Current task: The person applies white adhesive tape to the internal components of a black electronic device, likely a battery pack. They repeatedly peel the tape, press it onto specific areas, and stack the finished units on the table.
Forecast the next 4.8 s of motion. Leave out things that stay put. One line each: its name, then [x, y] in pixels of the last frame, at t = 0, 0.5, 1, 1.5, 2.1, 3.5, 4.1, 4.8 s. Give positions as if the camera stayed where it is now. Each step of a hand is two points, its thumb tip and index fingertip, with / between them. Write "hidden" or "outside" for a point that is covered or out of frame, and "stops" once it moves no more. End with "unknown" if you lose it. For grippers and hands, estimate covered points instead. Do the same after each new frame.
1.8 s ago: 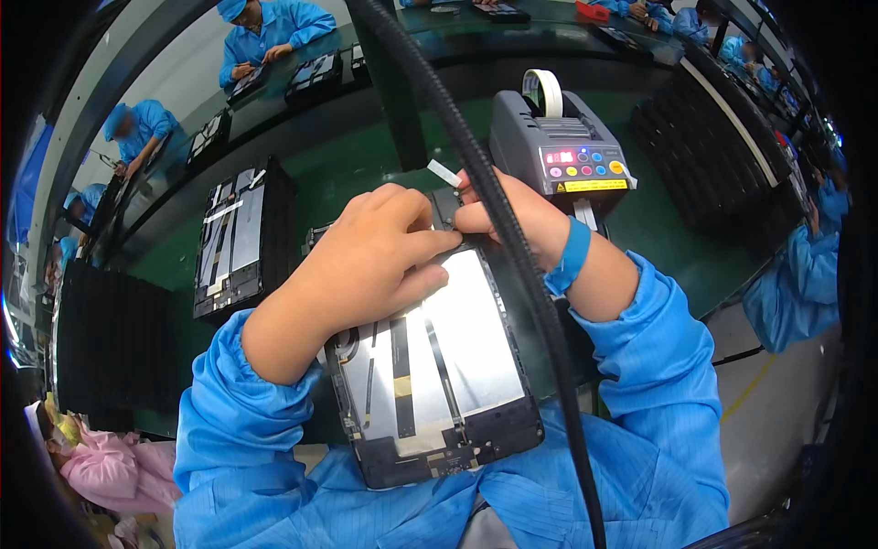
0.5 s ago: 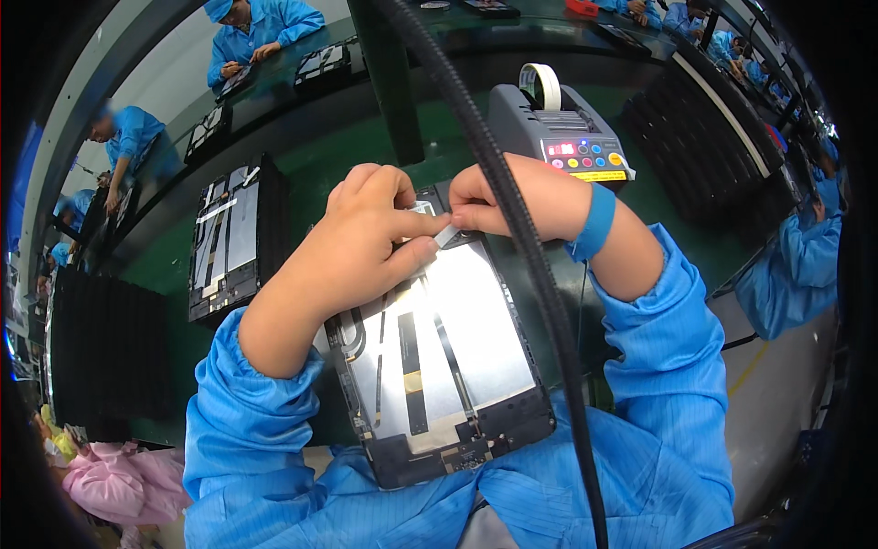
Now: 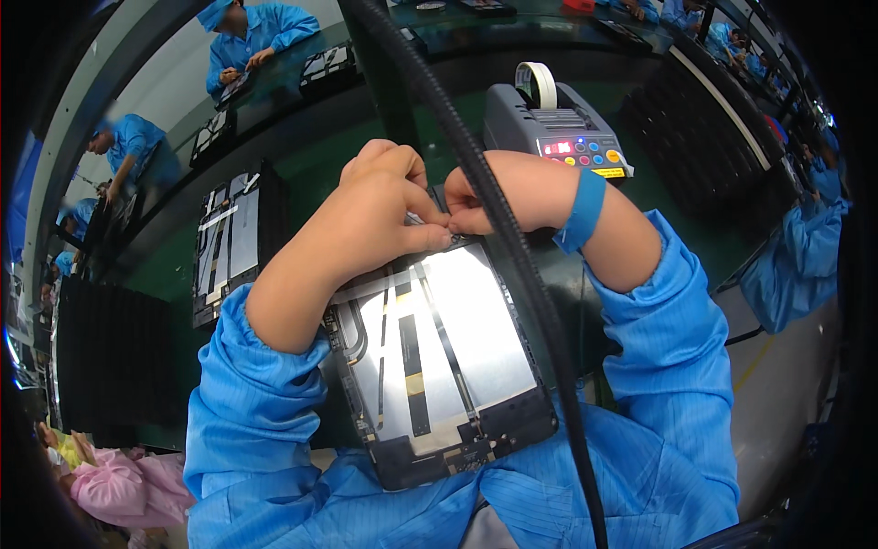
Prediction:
black tablet assembly with silver panel: [432, 338] [432, 336] [435, 339] [425, 332] [202, 223] [212, 242] stops
short white tape strip: [454, 237] [444, 231] [452, 235] [449, 231] [240, 132] [241, 171] stops
short white tape strip: hidden hidden hidden hidden hidden hidden [385, 361] [315, 269]
short white tape strip: hidden hidden hidden hidden hidden hidden [393, 307] [330, 261]
left hand: [435, 242]/[432, 220] [424, 235]/[438, 213] [411, 243]/[440, 234] [382, 442]/[301, 316] [118, 267]/[164, 217] [306, 365]/[299, 330] [377, 373]/[371, 366] [349, 319]/[339, 301]
right hand: [454, 230]/[473, 222] [453, 221]/[468, 216] [458, 226]/[476, 214] [509, 356]/[515, 267] [239, 235]/[259, 186] [586, 187]/[580, 202] [399, 341]/[384, 317] [353, 273]/[313, 266]

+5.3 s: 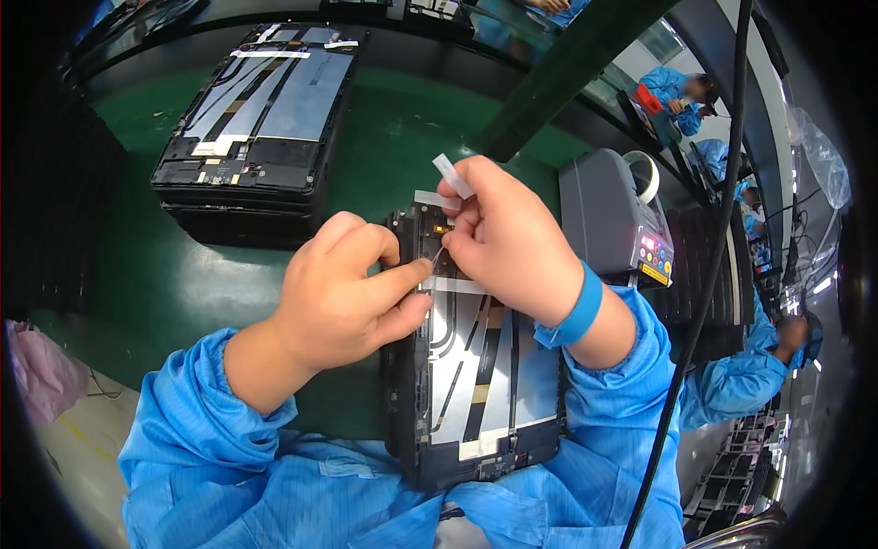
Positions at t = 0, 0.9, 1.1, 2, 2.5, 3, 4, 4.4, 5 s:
short white tape strip: [436, 200] [429, 203] [444, 206] [452, 263] [445, 256] [446, 252] [450, 213] [451, 226] [451, 226]
short white tape strip: [453, 176] [453, 197] [465, 175] [456, 231] [486, 175] [508, 162] [471, 167] [477, 237] [513, 392]
left hand: [408, 305]/[422, 270] [408, 295]/[423, 267] [407, 295]/[422, 268] [418, 290]/[431, 253] [424, 305]/[428, 255] [422, 303]/[432, 257] [420, 302]/[431, 253] [420, 304]/[429, 253] [494, 413]/[498, 407]
right hand: [455, 230]/[448, 195] [458, 243]/[452, 207] [454, 241]/[456, 200] [465, 256]/[463, 233] [459, 236]/[471, 197] [471, 220]/[490, 185] [457, 228]/[470, 193] [487, 266]/[464, 244] [523, 392]/[536, 366]

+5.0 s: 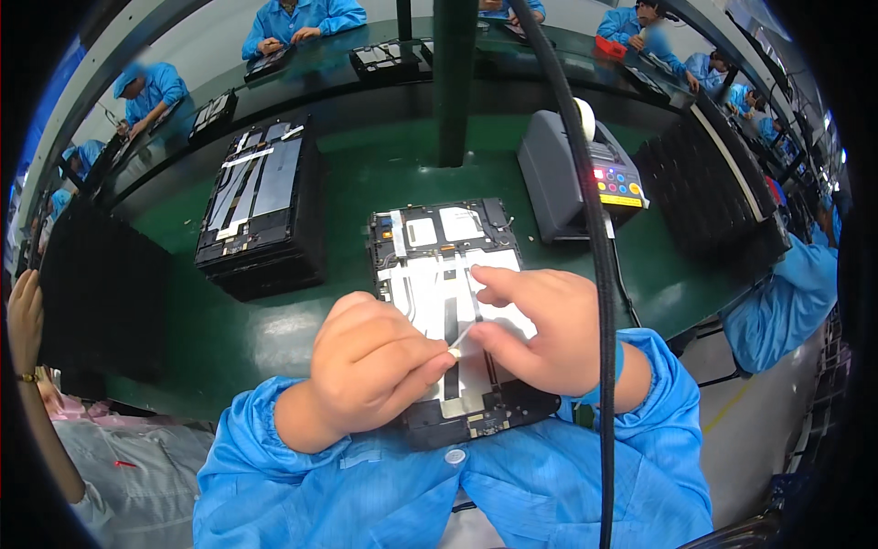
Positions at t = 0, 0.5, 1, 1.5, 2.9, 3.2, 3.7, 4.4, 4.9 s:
black tablet assembly with silver panel: [456, 318] [452, 328] [429, 343] [429, 342] [433, 344] [436, 340] [427, 340] [260, 174] [251, 180]
short white tape strip: [398, 233] hidden hidden hidden hidden hidden [361, 248] hidden hidden
short white tape strip: [461, 339] [533, 250] [509, 249] [471, 190] [466, 247] [472, 250] [470, 247] [306, 115] hidden
left hand: [449, 361]/[441, 350] [509, 233]/[507, 216] [463, 271]/[468, 257] [446, 269]/[458, 252] [457, 261]/[452, 246] [453, 260]/[455, 240] [367, 433]/[328, 318] [180, 169]/[215, 159] [345, 358]/[356, 338]
right hand: [478, 340]/[478, 312] [529, 303]/[529, 263] [502, 306]/[508, 258] [475, 250]/[471, 204] [477, 253]/[492, 250] [482, 249]/[517, 249] [497, 408]/[515, 300] [290, 185]/[329, 151] [628, 220]/[612, 239]

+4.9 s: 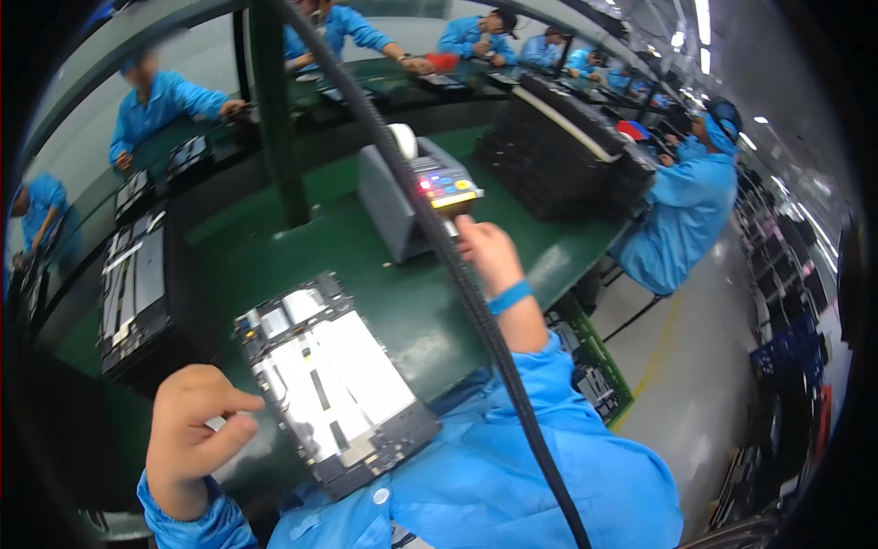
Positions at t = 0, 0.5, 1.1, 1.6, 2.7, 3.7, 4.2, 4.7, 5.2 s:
short white tape strip: hidden hidden hidden [221, 320] [226, 332] [246, 314] [256, 333] [260, 347] [256, 330]
short white tape strip: hidden hidden hidden [235, 302] [233, 312] [249, 294] [253, 308] [255, 314] [261, 305]
left hand: [246, 427]/[247, 408] [316, 390]/[303, 366] [274, 382]/[264, 360] [260, 367]/[246, 359] [268, 377]/[251, 358] [269, 381]/[253, 366] [267, 377]/[259, 350] stops
right hand: [458, 213]/[453, 236] [339, 342]/[343, 343] [299, 362]/[302, 350] [266, 337]/[244, 316] [260, 342]/[243, 323] [268, 336]/[263, 311] [266, 325]/[261, 314] [265, 336]/[263, 320] [262, 323]/[275, 319]

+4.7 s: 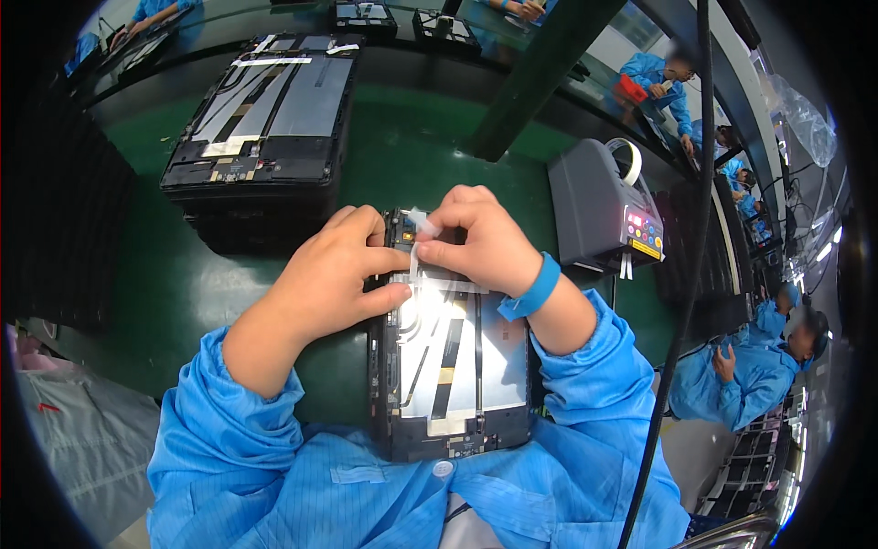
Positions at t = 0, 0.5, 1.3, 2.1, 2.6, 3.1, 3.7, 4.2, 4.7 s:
short white tape strip: [414, 264] [417, 241] [419, 230] [422, 225] [422, 225] [422, 225] [422, 225] hidden hidden
short white tape strip: [423, 222] [427, 216] [429, 214] [419, 249] [457, 335] [537, 268] [511, 201] [500, 203] [504, 257]
left hand: [394, 296]/[402, 266] [395, 294]/[405, 265] [394, 291]/[407, 261] [391, 293]/[403, 259] [460, 352]/[454, 342] [502, 292]/[516, 267] [504, 296]/[522, 272] [474, 288]/[496, 264] [478, 281]/[489, 260]
right hand: [421, 253]/[426, 234] [420, 235]/[429, 237] [423, 233]/[437, 236] [447, 277]/[421, 244] [468, 347]/[470, 332] [551, 283]/[545, 287] [516, 232]/[512, 219] [502, 256]/[497, 218] [515, 257]/[519, 258]

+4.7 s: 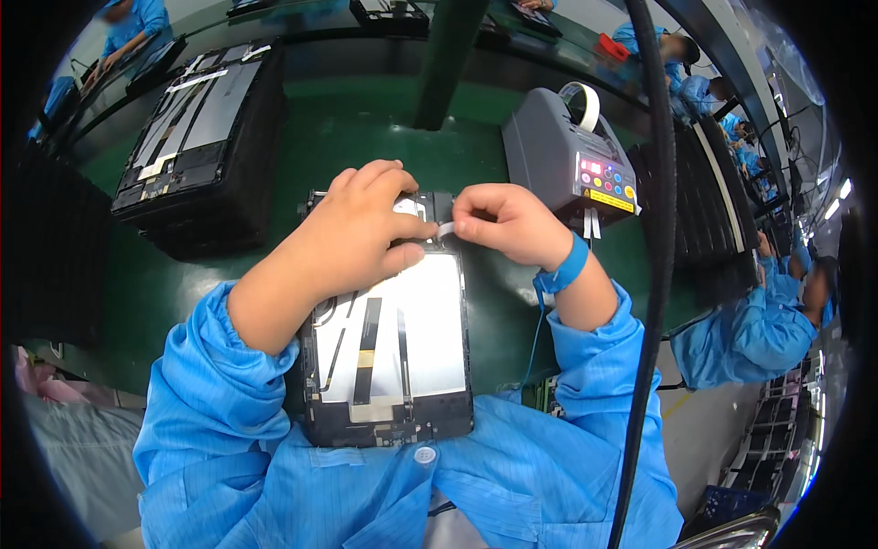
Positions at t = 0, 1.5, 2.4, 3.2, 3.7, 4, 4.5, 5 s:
black tablet assembly with silver panel: [386, 324] [377, 318] [189, 103] stops
short white tape strip: [447, 228] [437, 218] [250, 35] [250, 35] [250, 35] [250, 35] [250, 35] hidden
short white tape strip: hidden hidden hidden hidden hidden hidden [337, 193] [298, 208]
short white tape strip: hidden hidden hidden hidden hidden hidden [370, 186] [313, 186]
left hand: [412, 256]/[424, 232] [353, 475]/[284, 320] [175, 323]/[168, 237] [410, 359]/[413, 315] [389, 329]/[383, 330] [373, 323]/[374, 309] [321, 264]/[315, 244] [322, 270]/[324, 255]
right hand: [453, 226]/[460, 227] [468, 389]/[467, 287] [513, 220]/[522, 186] [445, 315]/[434, 317] [406, 329]/[407, 319] [410, 319]/[411, 306] [360, 253]/[361, 209] [336, 221]/[324, 199]

